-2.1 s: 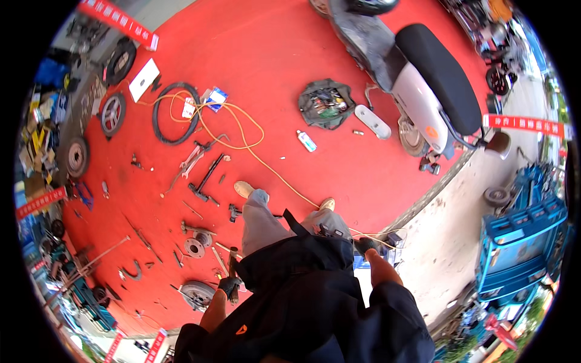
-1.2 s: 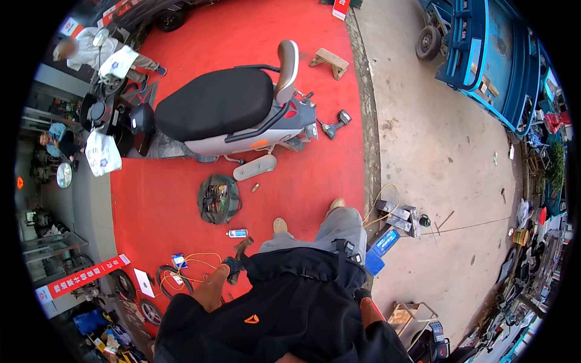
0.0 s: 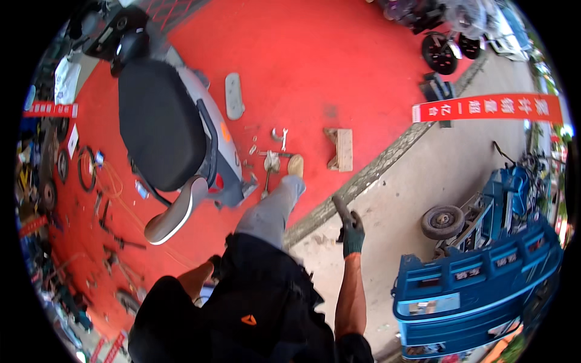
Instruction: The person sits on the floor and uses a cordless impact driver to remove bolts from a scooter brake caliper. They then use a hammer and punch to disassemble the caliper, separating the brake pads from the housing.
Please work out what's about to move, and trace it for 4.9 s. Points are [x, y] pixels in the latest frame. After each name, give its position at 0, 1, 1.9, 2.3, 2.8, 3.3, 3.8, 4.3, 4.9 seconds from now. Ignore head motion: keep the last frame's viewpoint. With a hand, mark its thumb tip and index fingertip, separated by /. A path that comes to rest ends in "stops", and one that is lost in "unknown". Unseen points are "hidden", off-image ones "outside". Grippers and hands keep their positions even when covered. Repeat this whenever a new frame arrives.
wooden-handled hammer: hidden [287, 179] [299, 153] [283, 130] [289, 100] stops
steel pipe punch: [342, 211] [299, 109] [268, 106] stops
small silver wrench: hidden hidden [265, 155] [265, 155] [265, 155] [278, 161] [278, 156] [275, 153] [277, 165]
left hand: [228, 266]/[223, 265] [302, 177]/[298, 183] [305, 151]/[306, 155] [295, 132]/[291, 136] [273, 195]/[272, 197] [263, 164]/[268, 157] [268, 170]/[265, 176] [273, 168]/[264, 172] [273, 168]/[265, 169]
right hand: [347, 218]/[352, 213] [296, 106]/[297, 103] [278, 103]/[271, 105] [275, 135]/[277, 135] [292, 107]/[284, 104] [283, 159]/[284, 160] [282, 158]/[284, 159] [280, 156]/[281, 157] [277, 166]/[281, 163]

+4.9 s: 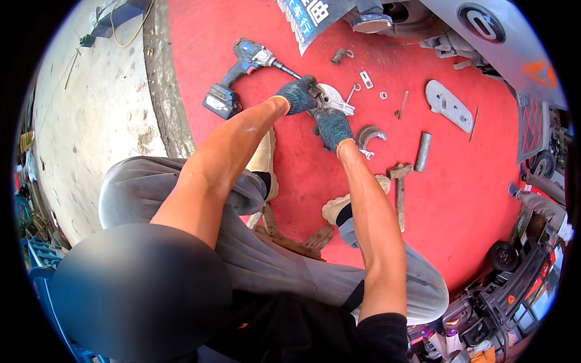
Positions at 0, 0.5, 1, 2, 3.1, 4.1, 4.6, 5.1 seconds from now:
small silver wrench: [318, 113] hidden hidden hidden hidden [326, 106] [359, 101] [358, 95]
left hand: [315, 100]/[316, 84] [318, 96]/[315, 87] [317, 99]/[316, 85] [247, 71]/[246, 75] [253, 73]/[247, 70] [249, 73]/[240, 75] [277, 78]/[278, 72] [312, 83]/[312, 87]
right hand: [316, 112]/[315, 120] [315, 107]/[316, 101] [311, 107]/[313, 112] [315, 110]/[317, 117] [321, 120]/[323, 120] [315, 116]/[313, 116] [354, 113]/[357, 113] [364, 108]/[364, 100]

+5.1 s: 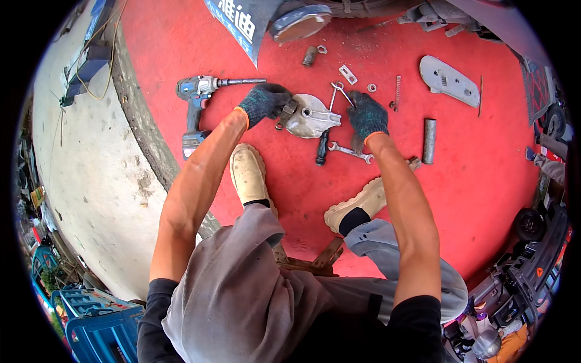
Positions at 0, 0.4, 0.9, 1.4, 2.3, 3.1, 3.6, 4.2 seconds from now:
steel pipe punch: [428, 141] [428, 141] [428, 141] [428, 141] [433, 140] [412, 164] hidden hidden
round silver brake plate: [307, 116] [307, 116] [309, 116] [299, 137] [327, 227] [452, 232] [366, 187] [376, 200]
left hand: [289, 95]/[291, 98] [273, 82]/[275, 82] [287, 98]/[284, 104] [284, 120]/[285, 126] [292, 236]/[309, 171] [459, 211]/[453, 163] [395, 186]/[388, 173] [391, 190]/[379, 178]
right hand: [354, 108]/[352, 98] [353, 105]/[349, 97] [339, 111]/[343, 100] [319, 152]/[316, 138] [419, 152]/[432, 150] [394, 158]/[409, 145] [362, 169]/[368, 153] [393, 183]/[382, 177]

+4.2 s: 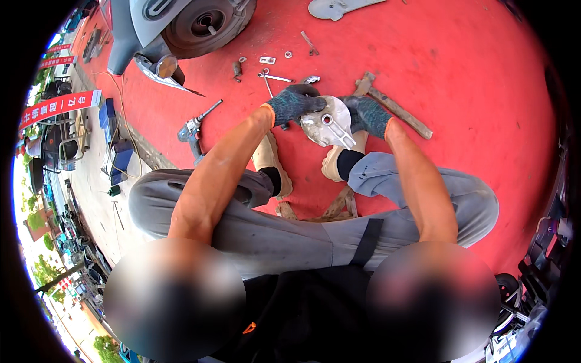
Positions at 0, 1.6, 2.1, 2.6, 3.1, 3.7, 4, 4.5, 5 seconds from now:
wooden-handled hammer: [393, 106] [393, 106] [393, 106] [393, 106] [393, 106] [382, 113] hidden hidden hidden
round silver brake plate: [327, 121] [345, 120] [159, 131] [129, 250] [181, 232] [179, 245] [177, 235] [178, 224] [183, 225]
small wooden stool: [320, 211] [320, 211] [320, 211] [320, 211] [320, 211] [320, 211] [320, 211] [320, 211] [311, 239]
left hand: [325, 102]/[319, 104] [342, 112]/[335, 99] [137, 125]/[138, 117] [112, 254]/[118, 249] [158, 234]/[162, 227] [156, 247]/[161, 243] [153, 240]/[158, 235] [161, 227]/[165, 220] [167, 228]/[173, 223]
right hand: [342, 102]/[333, 105] [358, 102]/[358, 101] [366, 49]/[358, 41] [345, 143]/[341, 140] [377, 189]/[372, 188] [384, 120]/[387, 122] [365, 183]/[369, 183] [350, 164]/[358, 164] [320, 199]/[331, 197]

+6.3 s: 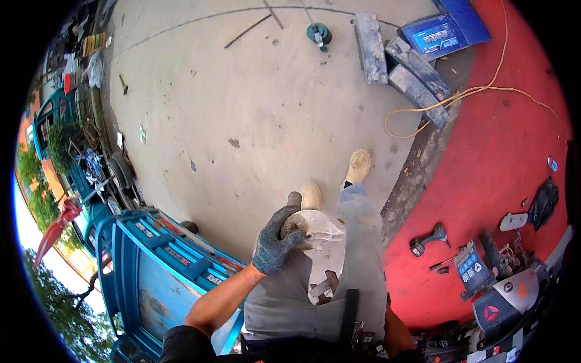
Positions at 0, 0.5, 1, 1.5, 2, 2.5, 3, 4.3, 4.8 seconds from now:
steel pipe punch: [294, 201] [330, 92] [331, 113] hidden hidden hidden hidden hidden hidden
round silver brake plate: [310, 230] [322, 127] [311, 116] [311, 111] [319, 113] [315, 109] [318, 114] [322, 121] [321, 122]
small wooden stool: [324, 288] [245, 207] [243, 107] hidden hidden hidden hidden hidden hidden
left hand: [302, 233]/[296, 209] [312, 128]/[324, 108] [324, 115]/[324, 102] [324, 111]/[327, 108] [332, 114]/[336, 113] [324, 107]/[330, 111] [329, 111]/[335, 113] [334, 117]/[338, 117] [333, 119]/[337, 119]
right hand: [353, 267]/[355, 266] [289, 211]/[290, 213] [245, 164]/[246, 158] [237, 143]/[244, 135] [271, 168]/[276, 169] [272, 303]/[280, 302] [286, 301]/[286, 288] [336, 326]/[334, 341] [348, 308]/[354, 312]

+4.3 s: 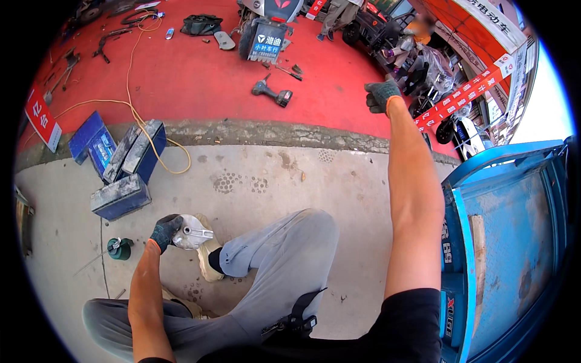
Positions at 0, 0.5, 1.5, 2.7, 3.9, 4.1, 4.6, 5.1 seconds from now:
round silver brake plate: [191, 232] [192, 232] [188, 227] [198, 226] stops
left hand: [180, 219]/[183, 218] [181, 219]/[184, 219] [175, 216]/[179, 216] [188, 214]/[188, 216] [200, 236]/[191, 218] [204, 236]/[196, 220] [201, 233]/[195, 222] [200, 230]/[190, 217]
right hand: [365, 85]/[386, 76] [339, 92]/[346, 88] [204, 227]/[203, 215] [218, 225]/[213, 213] [247, 173]/[248, 157] [322, 119]/[333, 106] [379, 99]/[397, 84] [378, 104]/[392, 87]

